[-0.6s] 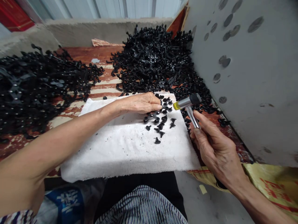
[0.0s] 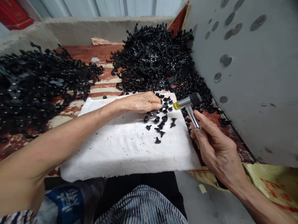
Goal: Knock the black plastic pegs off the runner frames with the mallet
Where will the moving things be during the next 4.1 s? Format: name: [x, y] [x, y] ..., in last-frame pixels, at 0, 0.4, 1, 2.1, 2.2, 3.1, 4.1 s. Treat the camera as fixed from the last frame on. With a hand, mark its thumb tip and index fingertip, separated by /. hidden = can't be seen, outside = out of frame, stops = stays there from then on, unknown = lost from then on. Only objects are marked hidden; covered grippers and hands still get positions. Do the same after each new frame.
mallet with yellow and black tips: [197, 127] [196, 127] [188, 119] [190, 117] [189, 118] [187, 118] [199, 144]
black plastic runner frame: [154, 113] [154, 113] [154, 112] [155, 113] [154, 114] [156, 115] [176, 124]
left hand: [160, 108]/[150, 109] [160, 108]/[150, 109] [159, 109]/[151, 110] [159, 108]/[152, 111] [159, 108]/[153, 112] [160, 109]/[153, 113] [176, 117]/[170, 125]
right hand: [194, 131]/[193, 111] [194, 131]/[193, 111] [194, 124]/[185, 104] [196, 125]/[187, 101] [193, 126]/[182, 105] [195, 125]/[187, 104] [190, 126]/[187, 131]

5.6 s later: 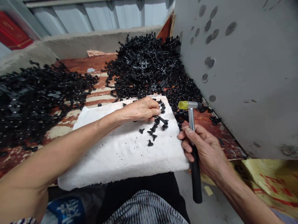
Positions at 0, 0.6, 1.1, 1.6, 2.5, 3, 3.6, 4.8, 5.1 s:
mallet with yellow and black tips: [193, 141] [193, 125] [203, 110] [188, 118] [203, 131] [205, 128] [216, 131] [209, 133] [209, 132]
black plastic runner frame: [156, 116] [154, 115] [152, 114] [152, 113] [79, 76] hidden hidden hidden hidden
black plastic runner frame: hidden hidden hidden hidden hidden hidden [130, 59] [123, 115] [125, 113]
left hand: [158, 114]/[153, 119] [156, 115]/[151, 117] [157, 114]/[151, 117] [156, 116]/[151, 116] [84, 76]/[85, 78] [145, 94]/[137, 85] [130, 55]/[126, 47] [130, 114]/[124, 112] [131, 113]/[128, 112]
right hand: [184, 128]/[186, 130] [189, 123]/[184, 110] [199, 116]/[194, 90] [190, 121]/[181, 103] [195, 119]/[197, 114] [199, 119]/[201, 115] [213, 120]/[208, 117] [200, 121]/[202, 116] [201, 120]/[202, 117]

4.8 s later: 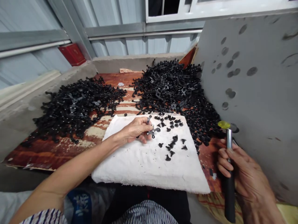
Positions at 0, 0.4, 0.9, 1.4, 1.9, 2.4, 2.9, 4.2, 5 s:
mallet with yellow and black tips: [229, 161] [229, 160] [229, 160] [228, 159] [228, 159] [230, 159] [204, 148] [183, 131] [177, 162]
black plastic runner frame: [149, 128] [149, 126] [150, 128] [150, 128] [151, 127] [151, 128] [152, 127] [150, 129] [139, 135]
left hand: [155, 128]/[151, 126] [155, 127]/[153, 126] [155, 127]/[153, 127] [156, 127]/[154, 127] [155, 127]/[153, 126] [155, 127]/[153, 125] [155, 128]/[154, 126] [155, 128]/[154, 128] [144, 135]/[142, 130]
right hand: [221, 147]/[222, 142] [222, 147]/[222, 143] [220, 148]/[222, 143] [220, 148]/[223, 143] [221, 148]/[223, 143] [222, 149]/[224, 144] [198, 147]/[195, 132] [185, 142]/[172, 123] [186, 169]/[171, 146]

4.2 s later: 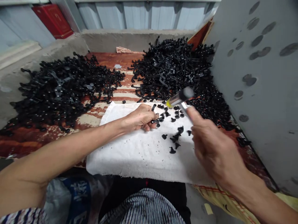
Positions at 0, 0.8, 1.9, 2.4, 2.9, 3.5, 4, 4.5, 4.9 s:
mallet with yellow and black tips: [194, 122] [186, 157] [204, 161] [203, 161] [202, 162] [220, 169] [201, 162] [220, 160] [219, 158]
black plastic runner frame: [153, 118] [140, 125] [151, 133] [150, 130] [151, 132] [151, 132] [151, 130] [166, 122] [170, 117]
left hand: [158, 117]/[157, 118] [147, 125]/[144, 119] [157, 130]/[154, 126] [156, 129]/[154, 124] [157, 130]/[156, 125] [157, 129]/[154, 124] [156, 127]/[155, 125] [171, 121]/[168, 125] [176, 112]/[171, 117]
right hand: [195, 134]/[180, 112] [194, 163]/[180, 139] [199, 160]/[195, 140] [199, 161]/[195, 141] [198, 163]/[192, 141] [209, 171]/[214, 143] [202, 167]/[195, 143] [215, 149]/[211, 132] [217, 148]/[211, 133]

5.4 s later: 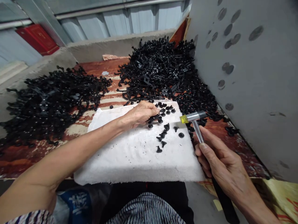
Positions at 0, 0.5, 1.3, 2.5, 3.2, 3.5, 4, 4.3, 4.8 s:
mallet with yellow and black tips: [204, 152] [198, 145] [184, 119] [194, 147] [221, 166] [220, 164] [220, 163] [220, 158] [265, 159]
black plastic runner frame: [153, 117] [152, 118] [152, 120] [171, 136] [172, 147] [173, 146] [173, 145] [171, 145] [169, 143]
left hand: [159, 113]/[158, 117] [159, 113]/[156, 118] [158, 114]/[155, 118] [173, 133]/[169, 139] [178, 144]/[175, 151] [178, 143]/[175, 151] [179, 143]/[174, 152] [178, 144]/[174, 150] [175, 143]/[170, 146]
right hand: [200, 143]/[196, 127] [196, 142]/[189, 125] [188, 126]/[176, 108] [180, 138]/[181, 141] [210, 149]/[210, 151] [210, 150]/[210, 152] [211, 149]/[209, 152] [217, 154]/[207, 136] [250, 161]/[250, 130]

